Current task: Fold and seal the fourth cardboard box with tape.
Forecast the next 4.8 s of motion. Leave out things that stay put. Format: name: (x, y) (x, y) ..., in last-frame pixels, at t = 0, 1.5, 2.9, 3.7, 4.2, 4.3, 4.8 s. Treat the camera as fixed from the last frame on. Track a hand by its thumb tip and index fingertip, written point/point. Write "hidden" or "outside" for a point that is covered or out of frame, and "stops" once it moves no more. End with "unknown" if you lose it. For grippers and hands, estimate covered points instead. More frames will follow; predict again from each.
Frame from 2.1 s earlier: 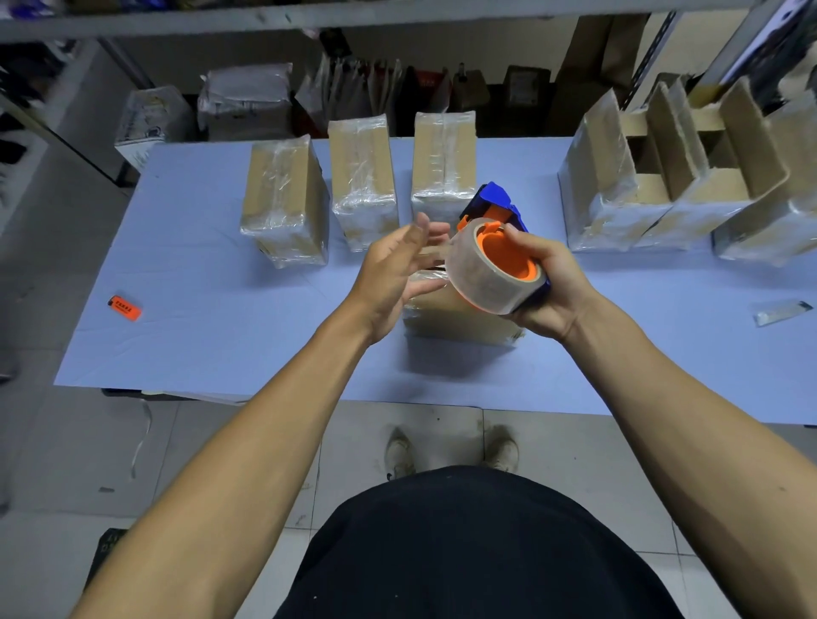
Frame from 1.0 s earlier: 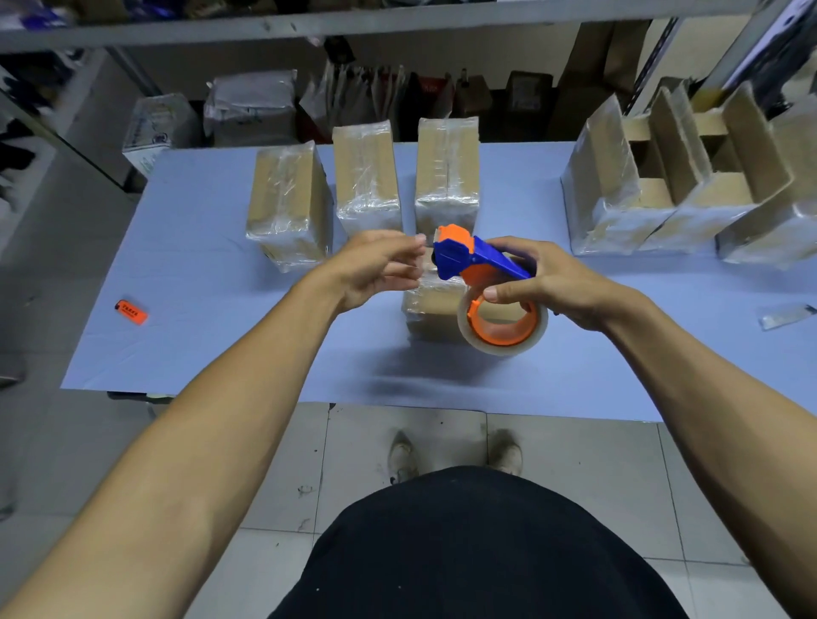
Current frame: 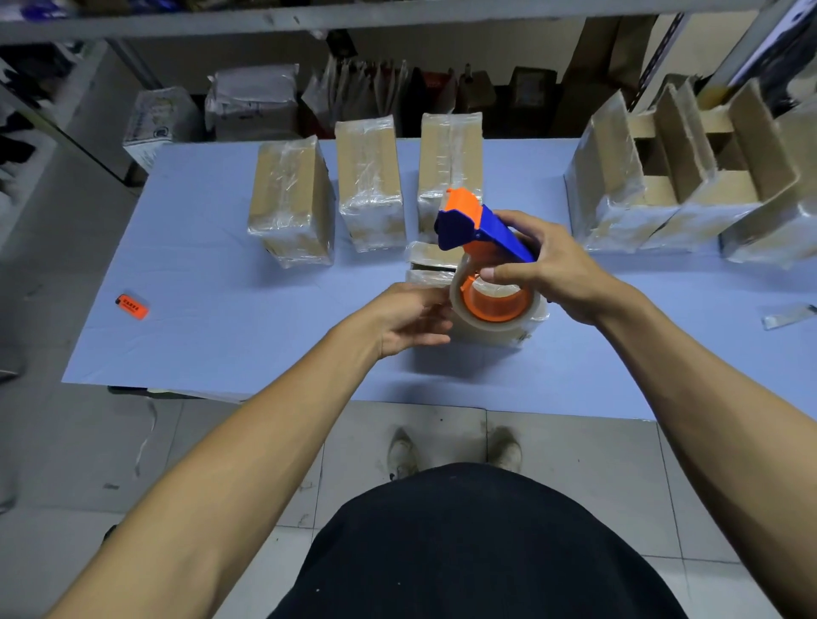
blue and orange tape dispenser: (488, 258) (469, 257) (478, 257) (479, 256) (481, 257) (488, 260) (532, 268)
small taped cardboard box: (467, 296) (473, 297) (473, 297) (473, 297) (481, 293) stops
left hand: (456, 293)/(454, 305) (406, 242)/(411, 259) (356, 261)/(361, 271) (398, 278)/(405, 294) (423, 253)/(434, 275) stops
right hand: (484, 275)/(479, 220) (478, 278)/(463, 230) (486, 276)/(473, 235) (483, 273)/(473, 230) (482, 274)/(471, 228) (487, 277)/(478, 226) (535, 286)/(524, 230)

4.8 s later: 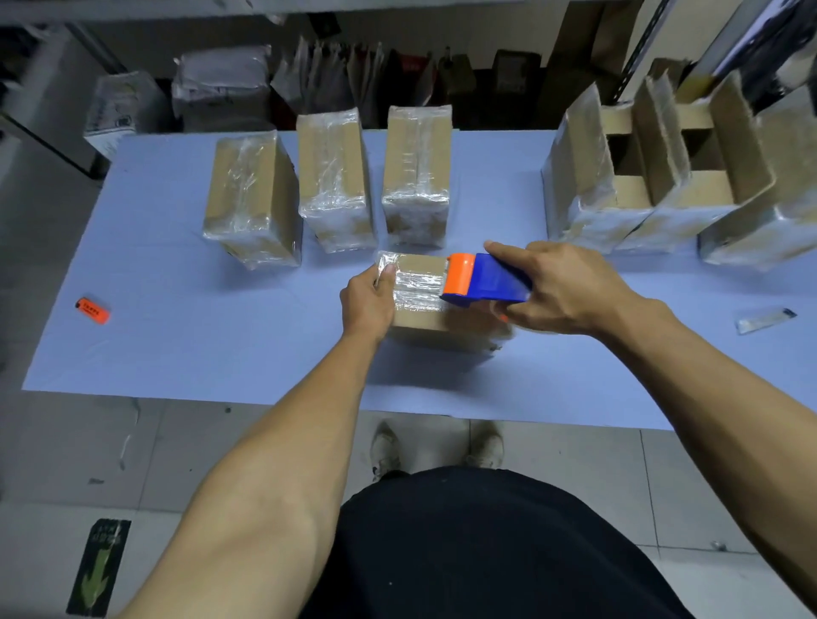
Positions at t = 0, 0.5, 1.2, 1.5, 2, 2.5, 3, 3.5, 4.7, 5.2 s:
blue and orange tape dispenser: (490, 281) (512, 299) (570, 322) (529, 314) (525, 299) (582, 234) (564, 209) (577, 285) (597, 306) (584, 283)
small taped cardboard box: (442, 301) (414, 302) (427, 298) (430, 296) (430, 310) (484, 343) (476, 344) (476, 344) (487, 342) (501, 347)
left hand: (386, 262)/(392, 286) (356, 268)/(333, 255) (464, 280)/(450, 252) (464, 279)/(452, 266) (462, 276)/(440, 264) (487, 278)/(488, 265) (507, 190)/(515, 204) (449, 238)/(454, 255) (517, 270)/(500, 285) (501, 265)/(486, 281)
right hand: (492, 299)/(483, 240) (516, 322)/(510, 270) (570, 344)/(561, 294) (532, 330)/(518, 297) (536, 319)/(534, 287) (569, 266)/(589, 221) (546, 243)/(575, 181) (569, 313)/(582, 267) (610, 332)/(601, 287) (560, 321)/(584, 268)

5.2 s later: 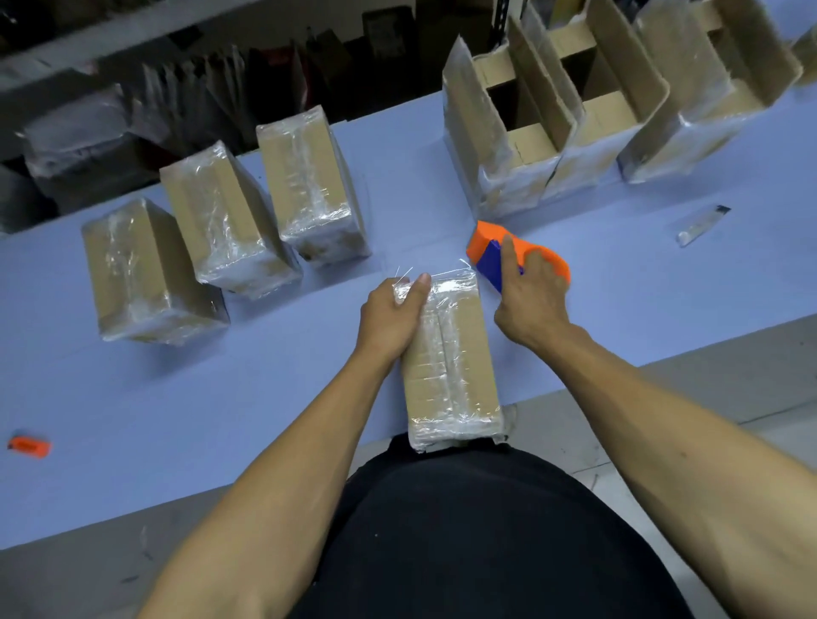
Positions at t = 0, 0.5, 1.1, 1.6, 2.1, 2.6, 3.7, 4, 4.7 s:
blue and orange tape dispenser: (513, 260) (503, 287) (503, 287) (503, 287) (503, 287) (503, 287) (478, 259) (446, 252) (388, 264)
small taped cardboard box: (448, 360) (443, 360) (393, 277) (401, 309) (347, 283) (378, 303) (398, 364) (397, 373) (396, 378)
left hand: (424, 272)/(418, 288) (406, 272)/(410, 275) (390, 239)/(352, 226) (377, 217)/(385, 231) (298, 289)/(299, 302) (337, 293)/(328, 310) (394, 301)/(376, 293) (392, 306)/(380, 294) (360, 244)/(372, 263)
right hand: (505, 302)/(511, 240) (452, 263)/(451, 270) (397, 232)/(436, 225) (400, 234)/(431, 194) (416, 283)/(447, 260) (432, 260)/(447, 242) (504, 276)/(501, 248) (451, 275)/(474, 242) (403, 285)/(418, 233)

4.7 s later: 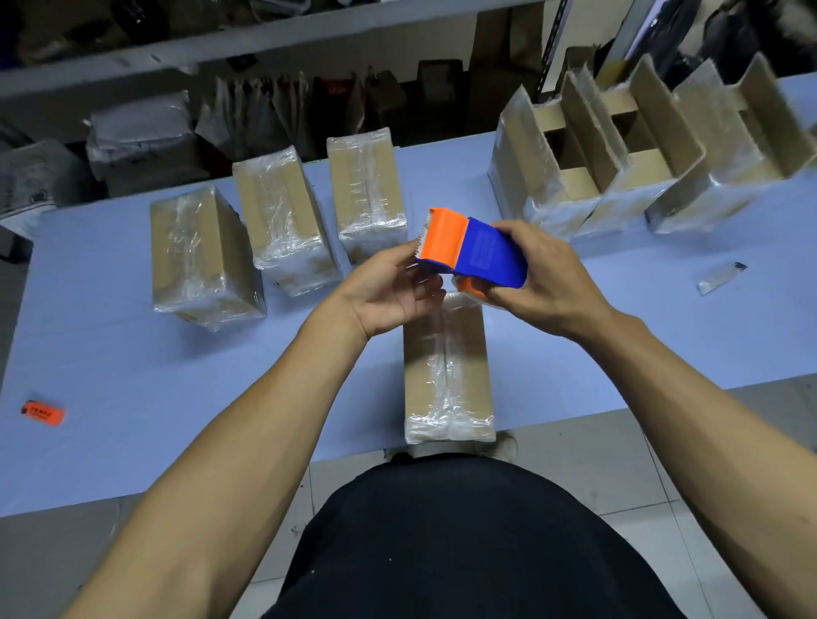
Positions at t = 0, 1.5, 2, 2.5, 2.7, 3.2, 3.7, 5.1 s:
blue and orange tape dispenser: (475, 253) (508, 289) (548, 298) (509, 294) (514, 277) (519, 298) stops
small taped cardboard box: (448, 370) (439, 366) (437, 366) (444, 363) (445, 365) (447, 364) (442, 295) (433, 307)
left hand: (429, 244)/(442, 259) (442, 283)/(433, 298) (440, 286)/(435, 300) (452, 279)/(440, 296) (448, 280)/(427, 290) (423, 291)/(420, 287) (414, 261)/(418, 257) (418, 306)/(414, 292)
right hand: (466, 283)/(486, 239) (505, 316)/(512, 279) (549, 325)/(555, 292) (531, 309)/(527, 281) (533, 307)/(542, 264) (494, 300)/(478, 302) (469, 250)/(469, 251) (458, 307)/(450, 298)

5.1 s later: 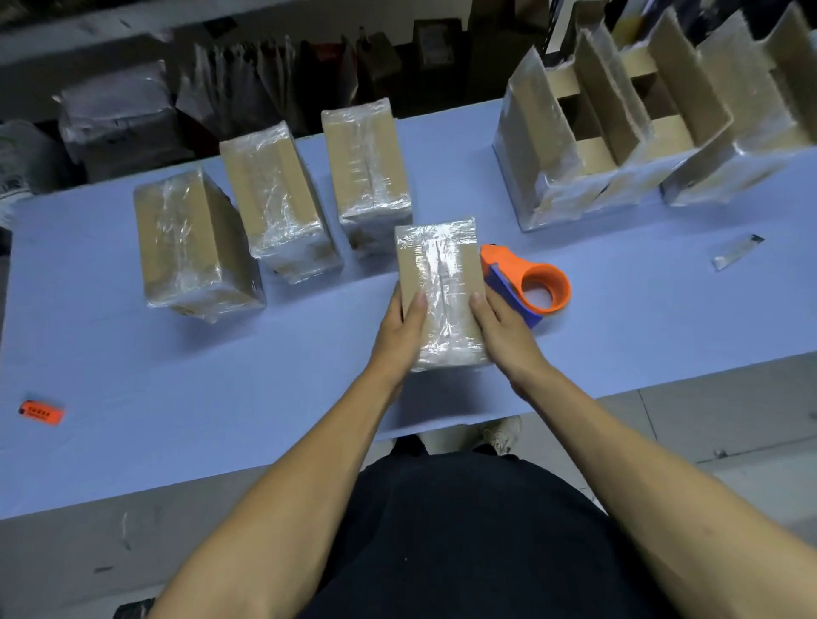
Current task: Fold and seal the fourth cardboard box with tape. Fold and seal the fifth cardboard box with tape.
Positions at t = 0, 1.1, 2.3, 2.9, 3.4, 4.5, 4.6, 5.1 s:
small taped cardboard box: (442, 294) (502, 145) (444, 153) stops
small taped cardboard box: (564, 135) (564, 135) (564, 135) (567, 121) (563, 140) (583, 176) (567, 203) (438, 330)
left hand: (428, 295)/(422, 279) (481, 134)/(482, 125) (479, 128)/(457, 98) (582, 167)/(571, 122) (555, 144)/(531, 123) (604, 210)/(569, 178) (582, 238)/(549, 204) (430, 361)/(422, 306)
right hand: (471, 295)/(460, 285) (535, 121)/(522, 157) (533, 143)/(529, 133) (626, 152)/(617, 140) (592, 140)/(595, 129) (608, 190)/(631, 147) (588, 220)/(611, 169) (468, 258)/(476, 257)

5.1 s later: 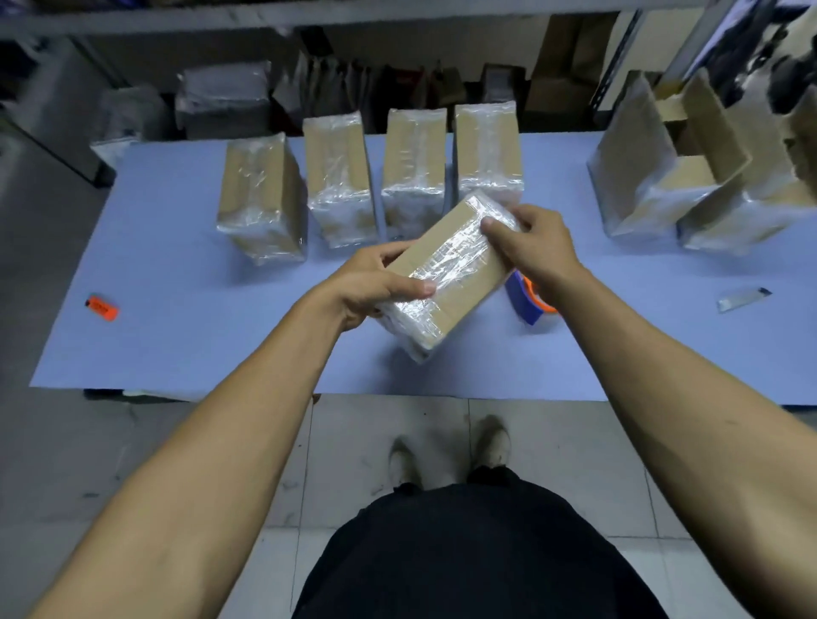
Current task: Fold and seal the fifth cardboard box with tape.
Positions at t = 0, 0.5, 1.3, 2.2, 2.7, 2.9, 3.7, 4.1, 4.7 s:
blue and orange tape dispenser: (531, 296) (531, 296) (539, 268) (474, 239) (487, 230) (486, 232) (506, 235) (508, 237) (525, 241)
small taped cardboard box: (447, 272) (435, 285) (463, 276) (499, 275) (488, 255) (488, 255) (488, 255) (488, 255) (501, 256)
left hand: (434, 294)/(437, 253) (405, 278)/(371, 270) (432, 270)/(393, 261) (471, 255)/(456, 248) (438, 213)/(453, 226) (438, 215)/(448, 229) (425, 271)/(437, 280) (416, 232)/(432, 254) (449, 229)/(440, 242)
right hand: (483, 220)/(491, 227) (478, 260)/(496, 273) (516, 271)/(521, 267) (487, 251)/(485, 216) (493, 236)/(486, 202) (494, 236)/(484, 204) (513, 237)/(501, 209) (520, 236)/(505, 204) (539, 243)/(524, 202)

